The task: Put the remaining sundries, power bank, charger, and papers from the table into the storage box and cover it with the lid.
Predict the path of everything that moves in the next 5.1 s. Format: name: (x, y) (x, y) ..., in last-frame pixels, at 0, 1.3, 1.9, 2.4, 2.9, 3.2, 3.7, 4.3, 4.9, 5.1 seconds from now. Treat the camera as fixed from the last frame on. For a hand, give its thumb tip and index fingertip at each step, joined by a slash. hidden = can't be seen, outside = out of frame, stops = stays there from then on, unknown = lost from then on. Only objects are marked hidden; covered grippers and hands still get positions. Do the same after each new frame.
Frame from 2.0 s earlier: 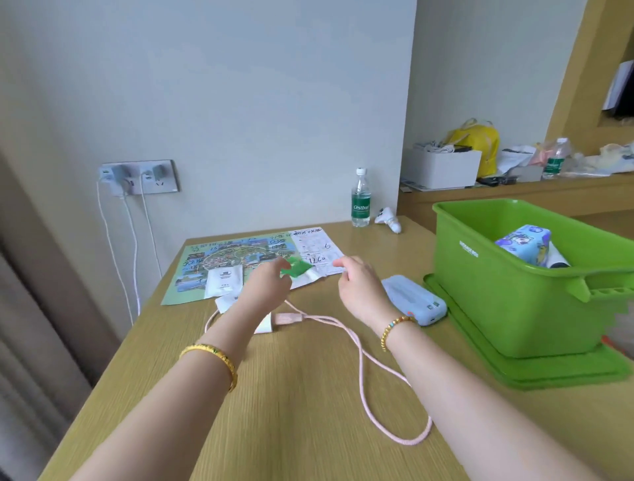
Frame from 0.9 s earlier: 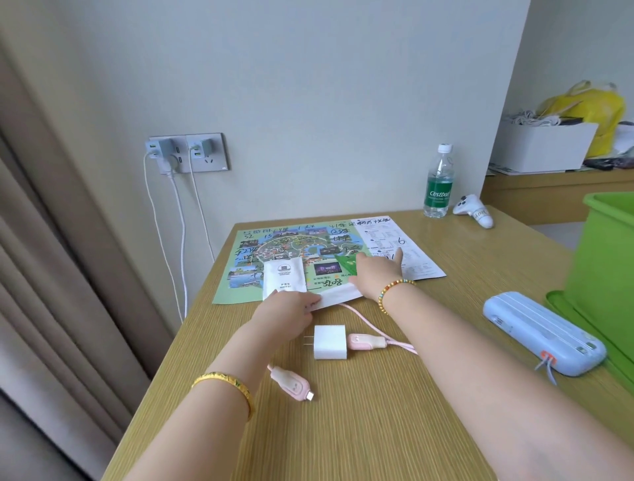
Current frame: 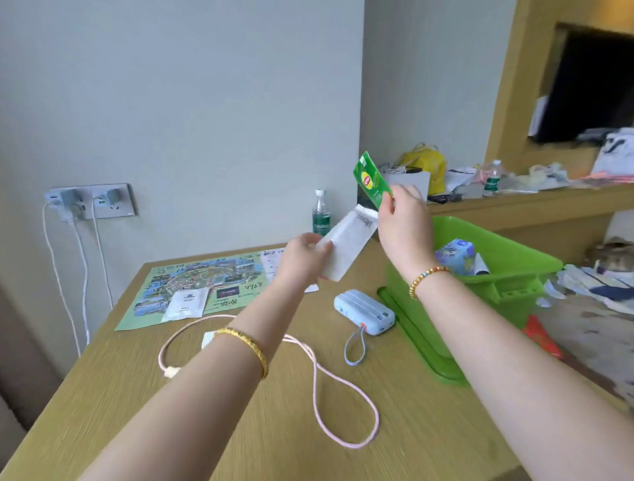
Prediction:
long white packet: (347, 243) (464, 236) (489, 227) (463, 250) stops
white charger with pink cable: (211, 341) (211, 341) (211, 341) (211, 341) (211, 341) (233, 340) (238, 334) (227, 323) (239, 340) (224, 333)
left hand: (326, 240)/(324, 238) (457, 263)/(458, 253) (431, 253)/(429, 241) (425, 237)/(425, 247) (309, 280)/(322, 271) (222, 349)/(236, 320) (228, 345)/(232, 325) (235, 324)/(226, 326) (247, 306)/(252, 328) (221, 298)/(232, 325)
right hand: (391, 191)/(386, 205) (479, 238)/(481, 226) (517, 228)/(505, 227) (506, 244)/(483, 238) (351, 275)/(327, 271) (281, 335)/(273, 324) (279, 321)/(272, 331) (275, 303)/(267, 296) (254, 327)/(234, 328) (246, 328)/(234, 329)

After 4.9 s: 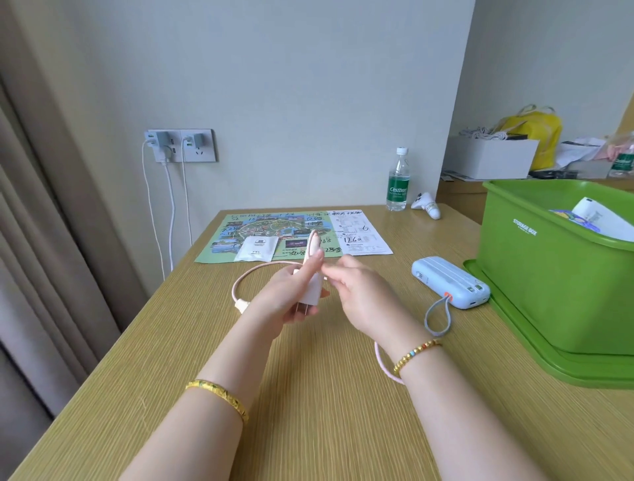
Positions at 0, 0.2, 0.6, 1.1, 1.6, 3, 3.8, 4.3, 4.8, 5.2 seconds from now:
white charger with pink cable: (310, 284) (296, 274) (309, 330) (301, 283) (295, 270) (301, 275) (305, 274) (289, 262) (284, 239) (284, 258)
left hand: (324, 247)/(324, 275) (298, 236)/(305, 267) (348, 323)/(327, 336) (314, 258)/(310, 276) (294, 242)/(307, 263) (308, 250)/(313, 269) (307, 249)/(318, 266) (295, 233)/(295, 257) (296, 224)/(293, 243) (285, 229)/(291, 245)
right hand: (328, 272)/(307, 270) (321, 271)/(309, 270) (333, 282)/(351, 290) (330, 273)/(318, 276) (327, 270)/(325, 287) (327, 282)/(317, 276) (350, 254)/(345, 239) (345, 250)/(325, 268) (372, 270)/(367, 265) (352, 266)/(351, 245)

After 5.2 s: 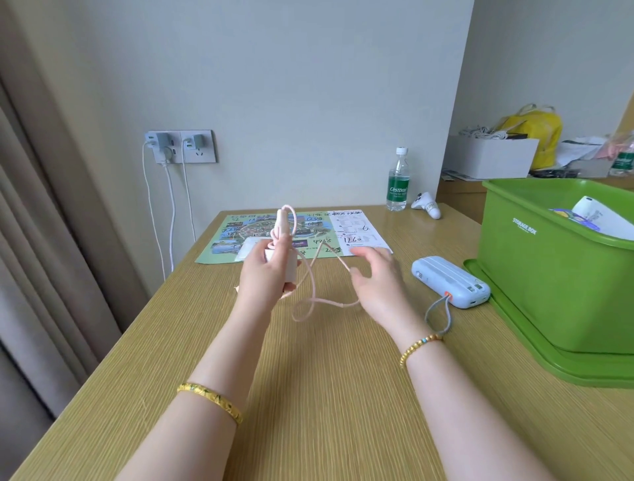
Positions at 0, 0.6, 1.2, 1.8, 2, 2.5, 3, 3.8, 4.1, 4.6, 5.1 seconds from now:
white charger with pink cable: (284, 258) (268, 262) (278, 259) (305, 301) (315, 325) (310, 273) (287, 263) (313, 270) (304, 271) (282, 261) (315, 313)
left hand: (285, 230)/(291, 245) (257, 236)/(272, 256) (276, 234)/(283, 248) (332, 272)/(324, 301) (344, 323)/(326, 333) (312, 260)/(312, 269) (281, 236)/(297, 256) (326, 270)/(304, 282) (297, 251)/(319, 270) (278, 232)/(299, 244) (343, 303)/(313, 305)
right hand: (352, 266)/(351, 245) (355, 248)/(346, 263) (327, 272)/(317, 263) (334, 275)/(351, 281) (328, 274)/(345, 283) (326, 265)/(306, 249) (326, 267)/(331, 279) (335, 263)/(321, 272) (333, 267)/(314, 261) (336, 265)/(344, 280) (344, 272)/(338, 266)

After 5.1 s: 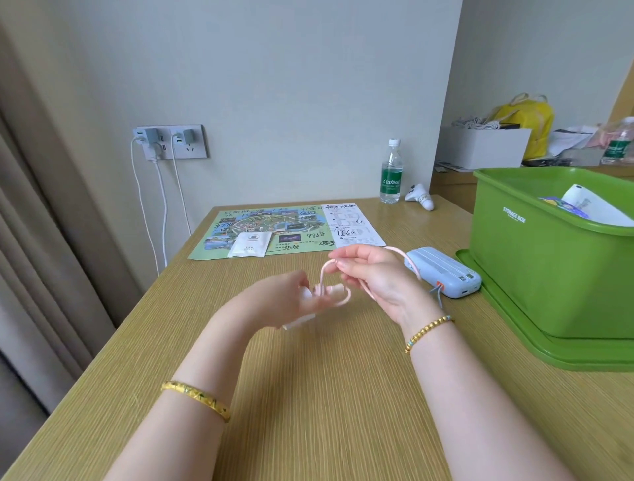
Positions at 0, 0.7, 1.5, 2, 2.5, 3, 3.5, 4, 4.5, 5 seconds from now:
white charger with pink cable: (307, 305) (267, 251) (307, 279) (288, 258) (282, 264) (290, 262) (318, 306) (297, 266) (296, 271) (315, 292)
left hand: (335, 295)/(305, 298) (263, 226)/(279, 237) (328, 276)/(300, 294) (279, 228)/(308, 244) (268, 219)/(303, 258) (289, 222)/(312, 245) (344, 306)/(306, 313) (286, 246)/(308, 267) (292, 232)/(322, 249) (331, 304)/(303, 300)
right hand: (335, 265)/(329, 258) (322, 257)/(324, 273) (324, 254)/(321, 256) (324, 257)/(308, 251) (319, 261)/(301, 259) (324, 266)/(335, 277) (329, 262)/(324, 276) (314, 265)/(308, 268) (322, 264)/(337, 276) (336, 273)/(325, 270)

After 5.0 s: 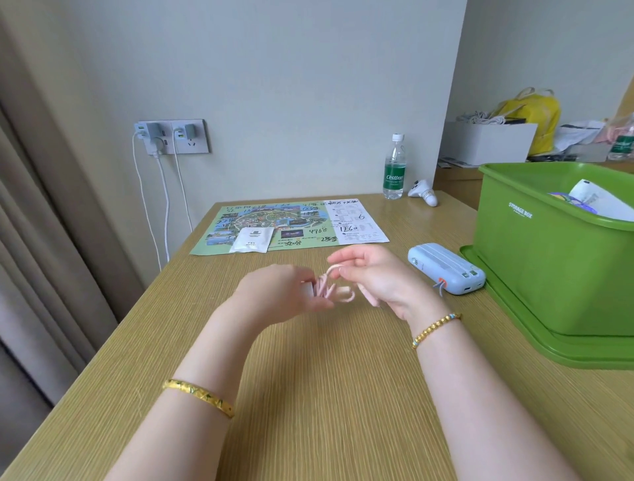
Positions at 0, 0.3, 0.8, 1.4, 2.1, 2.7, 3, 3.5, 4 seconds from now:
white charger with pink cable: (318, 288) (310, 257) (321, 255) (332, 255) (316, 255) (319, 266) (315, 264) (321, 273) (301, 268)
left hand: (334, 300)/(305, 296) (326, 254)/(307, 248) (330, 248)/(319, 233) (344, 262)/(336, 240) (319, 259)/(312, 238) (308, 248)/(317, 243) (305, 234)/(339, 251) (310, 237)/(331, 254) (288, 242)/(295, 245)
right hand: (339, 269)/(328, 266) (328, 253)/(318, 238) (342, 245)/(338, 247) (354, 227)/(349, 233) (349, 242)/(337, 246) (334, 237)/(333, 243) (321, 253)/(321, 253) (335, 253)/(324, 257) (330, 242)/(323, 230)

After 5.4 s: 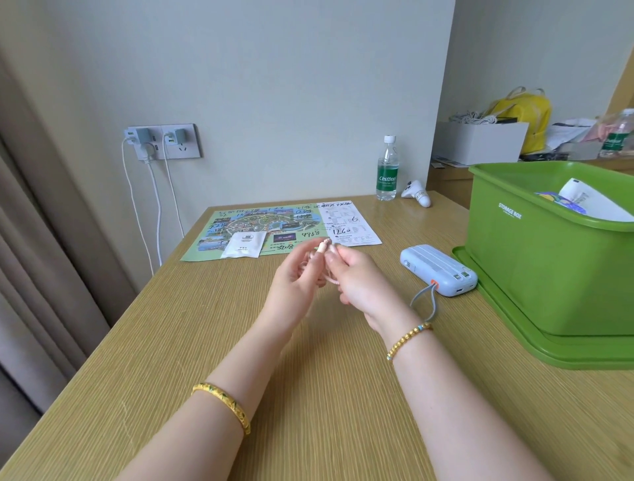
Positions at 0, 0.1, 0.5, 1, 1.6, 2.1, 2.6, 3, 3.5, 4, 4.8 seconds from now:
white charger with pink cable: (324, 263) (327, 262) (297, 273) (323, 247) (531, 141) (582, 210) hidden hidden hidden hidden (576, 214)
light blue power bank: (439, 270) (439, 270) (439, 270) (439, 270) (439, 270) (439, 270) (439, 270) (404, 264) (393, 268) (391, 269) outside
small white sachet: (244, 244) (244, 244) (244, 244) (244, 244) (244, 244) (244, 244) (244, 244) (244, 241) (272, 248) (277, 252) (548, 132)
left hand: (321, 252)/(333, 241) (325, 251)/(338, 238) (273, 242)/(284, 243) (295, 254)/(308, 226) (466, 209)/(493, 180) (519, 221)/(543, 197) (330, 258)/(321, 230) (277, 254)/(260, 236) (269, 239)/(259, 232) (282, 246)/(261, 247) (524, 125)/(538, 129)
right hand: (326, 250)/(309, 251) (333, 243)/(318, 252) (341, 233)/(327, 246) (317, 254)/(315, 252) (528, 156)/(538, 158) (581, 175)/(609, 202) (412, 251)/(422, 237) (386, 267)/(396, 247) (380, 255)/(391, 240) (372, 276)/(397, 242) (629, 89)/outside

